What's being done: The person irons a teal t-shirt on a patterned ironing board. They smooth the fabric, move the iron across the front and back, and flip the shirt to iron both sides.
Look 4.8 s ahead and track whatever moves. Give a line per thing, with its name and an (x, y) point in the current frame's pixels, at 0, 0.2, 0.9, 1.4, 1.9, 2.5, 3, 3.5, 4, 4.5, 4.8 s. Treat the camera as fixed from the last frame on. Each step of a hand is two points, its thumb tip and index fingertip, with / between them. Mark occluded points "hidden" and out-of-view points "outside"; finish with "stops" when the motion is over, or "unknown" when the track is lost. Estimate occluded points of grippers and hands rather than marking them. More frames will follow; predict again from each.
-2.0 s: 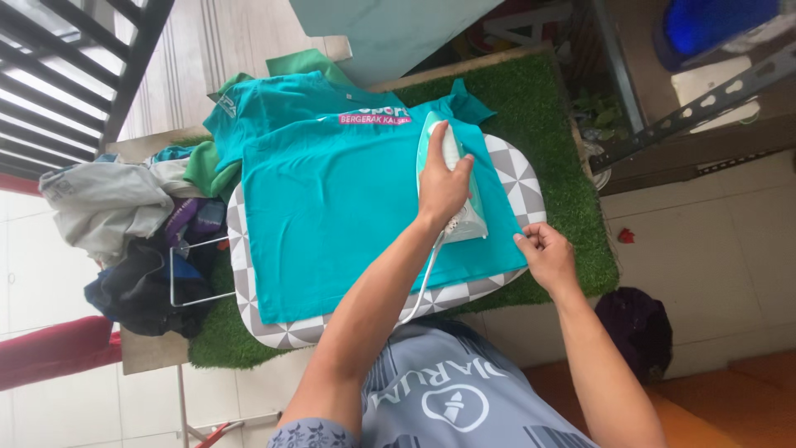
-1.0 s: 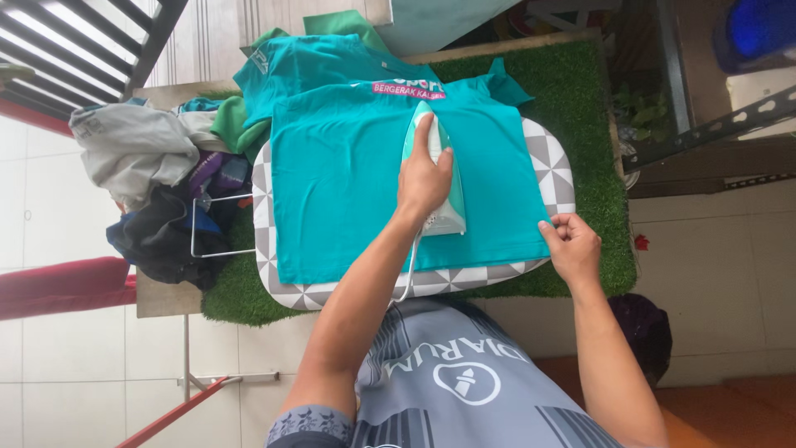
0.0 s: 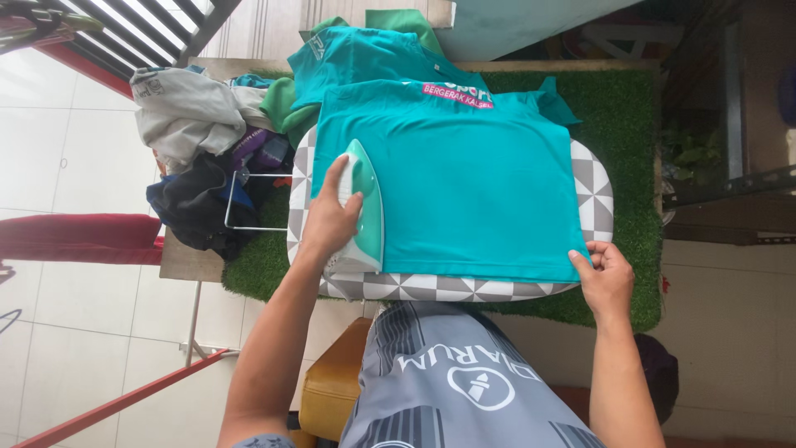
white and mint green iron: (356, 209) (336, 183) (398, 188) (418, 180) (449, 218) (401, 224) (433, 202) (458, 183) (491, 183) (464, 229) (479, 238)
left hand: (356, 194)/(339, 153) (338, 166)/(318, 129) (399, 161)/(371, 128) (417, 136)/(379, 129) (454, 191)/(421, 164) (389, 228)/(416, 178) (429, 191)/(442, 174) (455, 177)/(462, 163) (490, 180)/(493, 164) (455, 224)/(466, 216) (466, 233)/(475, 226)
right hand: (572, 255)/(582, 249) (573, 256)/(581, 250) (580, 253)/(583, 251) (579, 251)/(580, 250) (580, 254)/(581, 252) (579, 255)/(579, 255) (580, 254)/(580, 255) (573, 260)/(574, 261) (567, 266)/(574, 265) stops

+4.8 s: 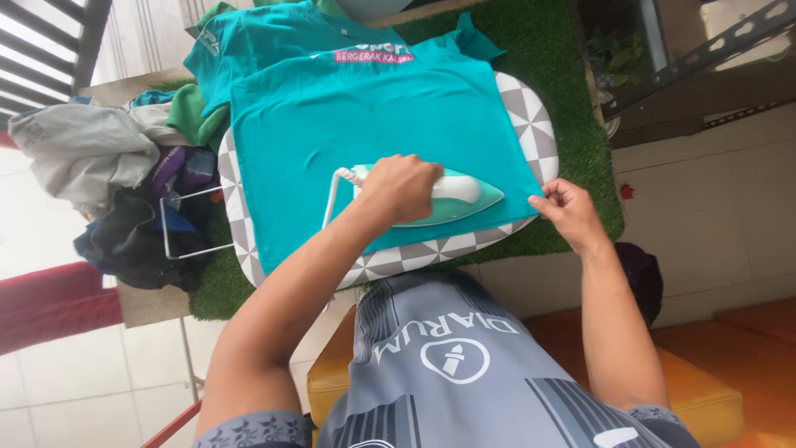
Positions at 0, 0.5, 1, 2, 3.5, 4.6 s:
white and mint green iron: (429, 195) (430, 201) (424, 204) (335, 226) (247, 233) (146, 186)
left hand: (414, 193)/(422, 184) (419, 201)/(430, 189) (412, 206)/(421, 194) (324, 235)/(334, 221) (239, 219)/(239, 222) (196, 222)/(172, 207)
right hand: (532, 198)/(537, 199) (534, 196)/(534, 201) (542, 193)/(539, 199) (548, 190)/(545, 199) (554, 190)/(550, 199) (556, 192)/(553, 198)

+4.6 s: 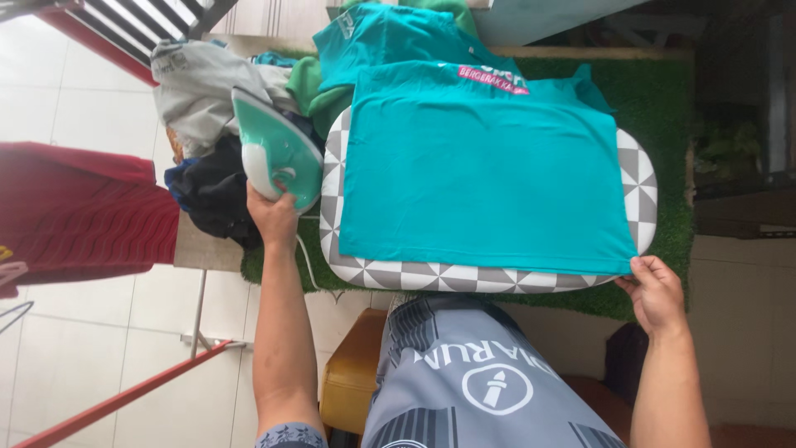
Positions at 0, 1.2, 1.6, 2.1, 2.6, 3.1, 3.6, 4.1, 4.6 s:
teal printed t-shirt: (480, 156) (482, 163) (484, 192) (470, 186) (473, 193) (468, 190) (472, 188) (467, 189) (461, 186)
left hand: (292, 196)/(278, 176) (348, 209)/(340, 216) (325, 275)/(327, 279) (344, 280)/(342, 275) (342, 247)/(331, 243) (333, 246)/(327, 243) (332, 273)/(325, 263) (334, 286)/(327, 268) (326, 281)/(317, 265)
right hand: (637, 261)/(633, 267) (610, 235)/(617, 228) (641, 306)/(631, 289) (588, 307)/(594, 298) (613, 258)/(619, 255) (616, 263)/(617, 262) (610, 303)/(607, 291) (607, 298)/(601, 293) (600, 299)/(596, 295)

